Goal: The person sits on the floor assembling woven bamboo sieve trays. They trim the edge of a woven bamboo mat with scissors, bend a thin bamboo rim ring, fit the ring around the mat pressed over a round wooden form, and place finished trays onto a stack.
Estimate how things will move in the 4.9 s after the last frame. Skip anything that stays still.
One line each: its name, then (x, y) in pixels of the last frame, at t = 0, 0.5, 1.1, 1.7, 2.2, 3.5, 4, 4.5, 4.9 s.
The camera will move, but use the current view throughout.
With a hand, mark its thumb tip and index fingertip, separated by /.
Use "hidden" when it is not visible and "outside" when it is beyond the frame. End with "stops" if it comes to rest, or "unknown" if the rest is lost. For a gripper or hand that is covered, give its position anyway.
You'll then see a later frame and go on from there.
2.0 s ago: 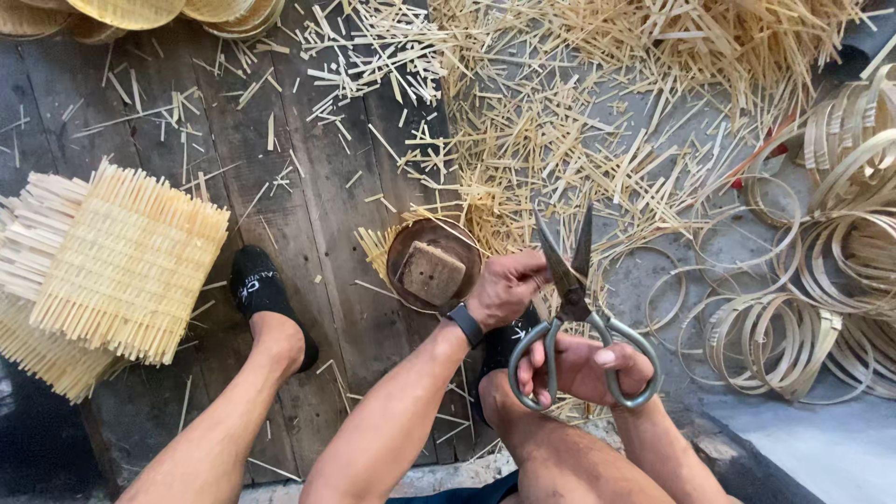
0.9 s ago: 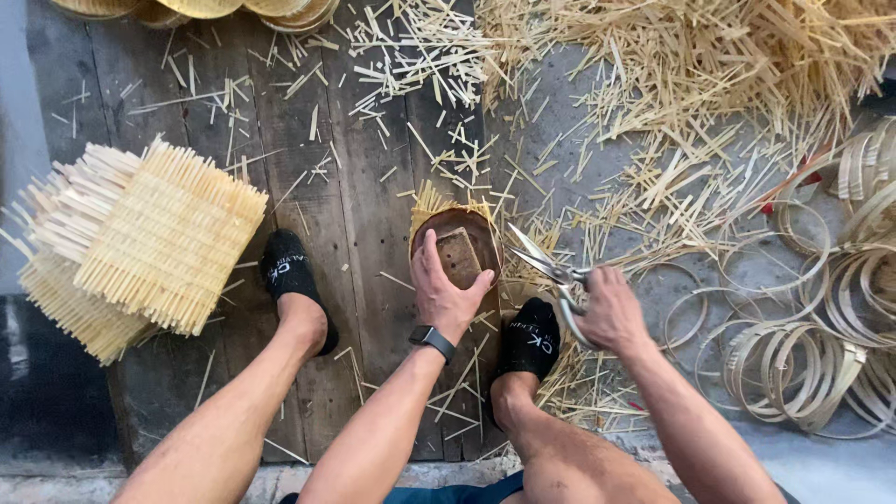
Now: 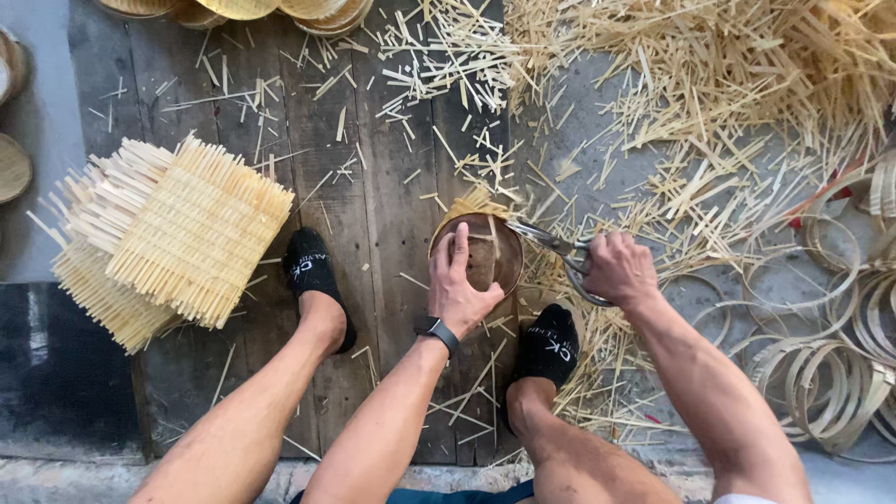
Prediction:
large metal scissors: (566, 249) (559, 243) (542, 240) (549, 251) (617, 218) stops
round wooden form with block handle: (476, 256) (473, 257) (480, 267) (476, 271) (482, 288) (485, 290) (486, 256) (476, 257) (509, 262)
round woven bamboo tray: (476, 252) (474, 254) (481, 266) (479, 271) (486, 286) (488, 291) (488, 257) (474, 263) (456, 243)
left hand: (497, 285)/(459, 221) (489, 278)/(450, 222) (470, 299)/(490, 242) (456, 293)/(501, 260) (465, 240)/(458, 236) (452, 278)/(441, 271) (476, 294)/(479, 293) (446, 282)/(446, 272) (476, 241)/(476, 224)
right hand: (581, 256)/(602, 255) (575, 252)/(593, 240) (576, 255)/(590, 240) (582, 262)/(589, 262) (561, 266)/(558, 264) (523, 281)/(529, 286) (514, 287)/(516, 291) (519, 268)/(532, 252) (504, 259)/(499, 253)

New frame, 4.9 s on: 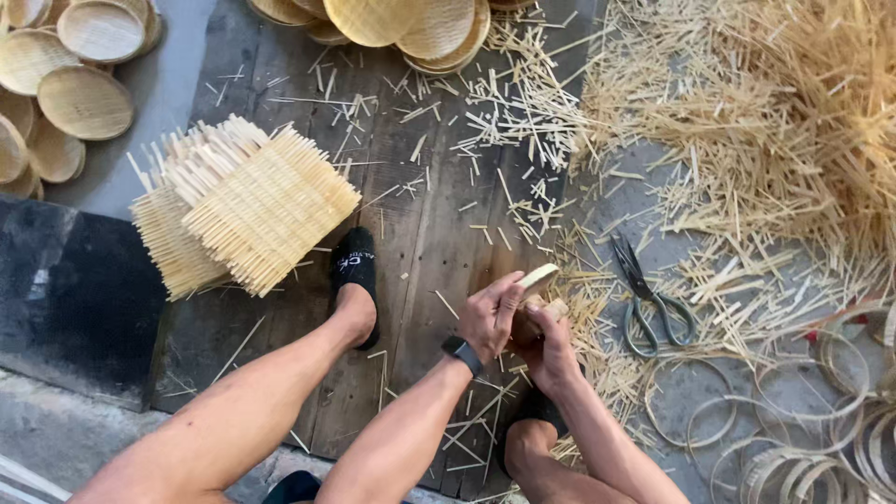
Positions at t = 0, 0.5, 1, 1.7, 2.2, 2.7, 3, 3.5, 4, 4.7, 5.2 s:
round wooden form with block handle: (538, 314) (577, 323) (547, 321) (496, 286) (496, 286) hidden hidden hidden hidden hidden hidden
round woven bamboo tray: (532, 280) (464, 284) (258, 260) outside outside hidden hidden hidden hidden hidden hidden
woven bamboo mat: (272, 210) (272, 210) (272, 210) (272, 200) (377, 161) (499, 295) stops
thin bamboo rim ring: hidden hidden hidden hidden hidden hidden hidden (706, 412) (634, 404) (533, 330) (513, 318)
left hand: (519, 286)/(519, 271) (466, 217)/(466, 242) (528, 277)/(524, 305) (315, 226)/(291, 197) (387, 238)/(389, 200) (452, 289)/(433, 272) (446, 295)/(441, 284) (409, 264)/(376, 241) (604, 351)/(609, 344) (486, 235)/(519, 260) (486, 245)/(477, 266)
right hand: (535, 310)/(530, 304) (612, 336)/(587, 314) (576, 331)/(555, 317) (521, 312)/(512, 303) (584, 299)/(558, 292) (545, 308)/(549, 295) (552, 320)/(557, 307) (660, 417)/(665, 417) (653, 354)/(668, 331) (541, 262)/(551, 235) (571, 256)/(567, 296)

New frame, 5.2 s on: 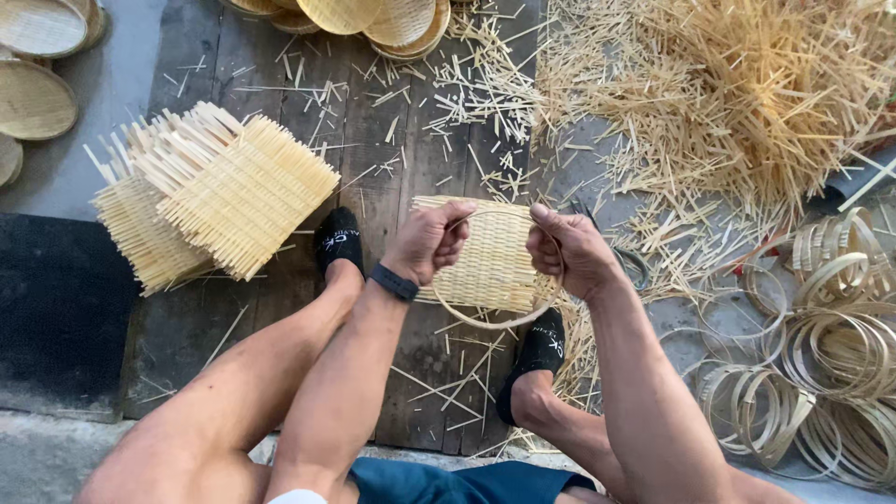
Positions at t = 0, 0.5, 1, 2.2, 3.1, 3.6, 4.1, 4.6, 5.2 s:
thin bamboo rim ring: (496, 266) (490, 258) (476, 258) (475, 265) (481, 266) (477, 275) (475, 276) (474, 271) (478, 266)
left hand: (466, 204)/(459, 224) (451, 204)/(447, 232) (440, 237)/(438, 222) (440, 245)/(432, 239) (481, 222)/(481, 225) (477, 222)/(477, 226) (481, 220)/(475, 223) (436, 237)/(434, 243) (491, 243)/(478, 213)
right hand: (540, 206)/(540, 241) (546, 214)/(548, 244) (521, 254)/(525, 250) (520, 260)/(523, 256) (472, 283)/(472, 253) (492, 229)/(497, 237) (488, 221)/(491, 238) (440, 230)/(460, 233) (563, 246)/(572, 225)

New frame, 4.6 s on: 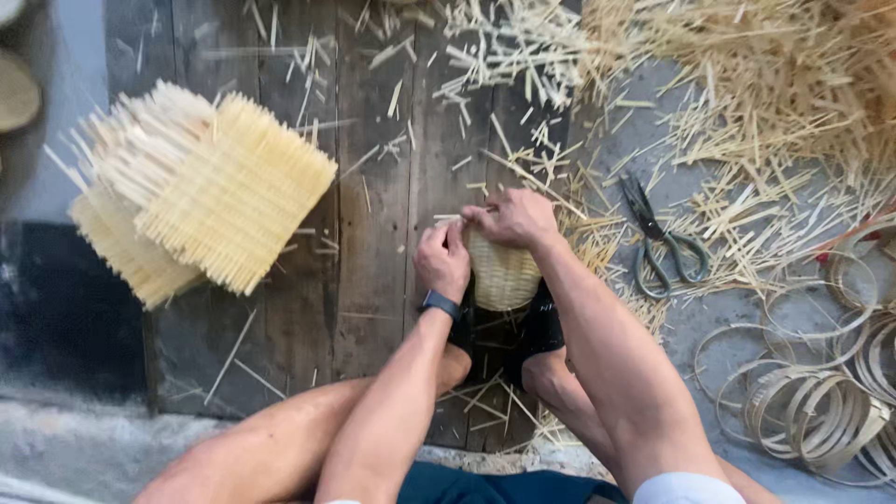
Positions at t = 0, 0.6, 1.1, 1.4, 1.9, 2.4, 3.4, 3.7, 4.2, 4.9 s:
large metal scissors: (655, 234) (655, 234) (644, 217) (636, 232) (613, 272) (592, 271) (570, 245) stops
round wooden form with block handle: hidden hidden (493, 237) (492, 243) (503, 244) (504, 240) (504, 250) (508, 257) stops
woven bamboo mat: (501, 259) (505, 253) (497, 240) (492, 243) (506, 244) (505, 236) (504, 250) stops
left hand: (456, 220)/(454, 225) (521, 228)/(506, 189) (474, 294)/(481, 280) (525, 266)/(481, 207) (507, 281)/(516, 220) (528, 266)/(475, 213) (509, 281)/(496, 214) (497, 288)/(510, 224) (514, 281)/(501, 223) (502, 286)/(526, 240)
right hand: (460, 214)/(485, 211) (612, 245)/(625, 215) (642, 270)/(674, 244) (635, 273)/(656, 257) (587, 301)/(587, 299) (580, 295)/(614, 289) (581, 273)/(616, 250) (593, 267)/(607, 261) (594, 261)/(611, 251) (595, 260)/(609, 248)

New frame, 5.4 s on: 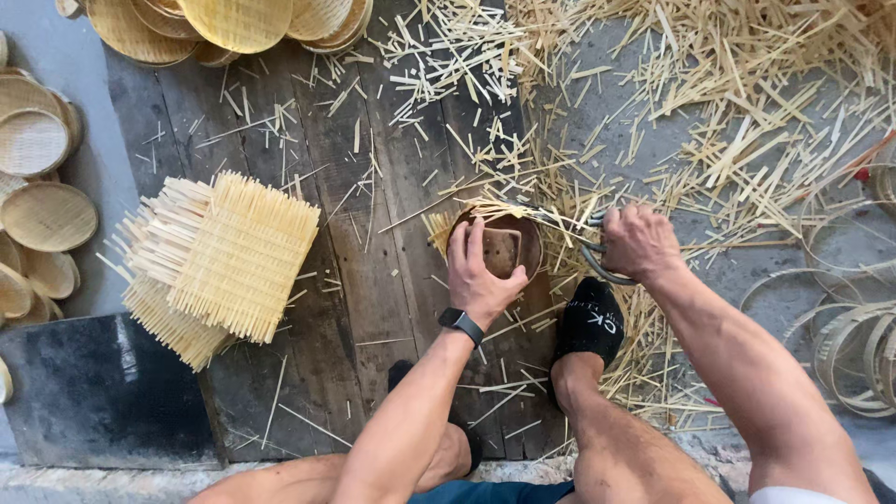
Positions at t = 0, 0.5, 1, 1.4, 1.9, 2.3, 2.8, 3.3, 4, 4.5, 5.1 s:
large metal scissors: (571, 224) (569, 224) (569, 223) (569, 219) (577, 217) (575, 219) (602, 191) (639, 191) stops
round wooden form with block handle: (496, 249) (498, 251) (489, 245) (487, 240) (492, 242) (495, 246) (496, 248) (532, 263) hidden hidden hidden
woven bamboo mat: (493, 246) (495, 248) (489, 242) (487, 239) (492, 242) (495, 246) (496, 248) (530, 238) (529, 278) (516, 267) (519, 273)
thin bamboo rim ring: hidden hidden (489, 245) (487, 240) (492, 242) (495, 246) (496, 248) (530, 240) (529, 278) (516, 267) (519, 273)
left hand: (518, 269)/(478, 220) (516, 279)/(492, 218) (516, 269)/(474, 216) (518, 273)/(485, 216) (509, 270)/(485, 214) (493, 281)/(495, 217) (498, 271)/(491, 215) (500, 260)/(501, 253) (508, 216)/(501, 249) (456, 243)/(476, 246) (483, 216)/(486, 240)
right hand: (595, 237)/(618, 226) (596, 236)/(617, 218) (595, 240)/(610, 216) (602, 230)/(615, 216) (596, 230)/(619, 219) (601, 234)/(614, 217) (612, 225)/(640, 229) (572, 224)/(549, 245) (525, 210)/(532, 228) (542, 199)/(547, 225) (518, 207)/(529, 228)

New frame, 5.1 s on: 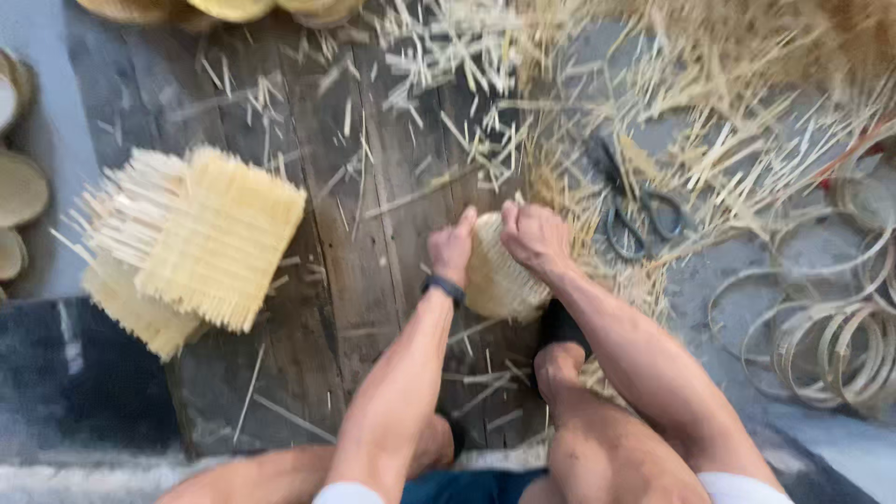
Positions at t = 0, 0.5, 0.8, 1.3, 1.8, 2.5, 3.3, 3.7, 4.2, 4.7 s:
round wooden form with block handle: hidden hidden hidden hidden hidden (481, 236) (591, 211) (621, 206) stops
woven bamboo mat: (504, 266) (487, 260) (493, 257) (490, 262) (486, 262) (469, 239) (449, 241) (507, 270) (515, 294) (498, 243)
thin bamboo rim ring: (504, 266) (487, 260) (493, 257) (490, 262) (486, 262) (469, 239) (449, 241) (507, 270) (515, 294) (498, 243)
left hand: (471, 208)/(471, 232) (466, 199)/(461, 230) (453, 208)/(458, 230) (468, 202)/(460, 227) (486, 240)/(461, 223) (437, 223)/(452, 212) (390, 216)/(413, 219) (447, 224)/(466, 234) (487, 230)/(493, 244) (439, 212)/(450, 202)
right hand: (508, 200)/(516, 222) (503, 200)/(505, 221) (499, 185)/(504, 211) (509, 204)/(510, 226) (491, 260)/(512, 233) (486, 267)/(519, 224) (575, 232)/(615, 198) (558, 205)/(523, 226) (533, 229)/(511, 237) (566, 240)/(539, 239)

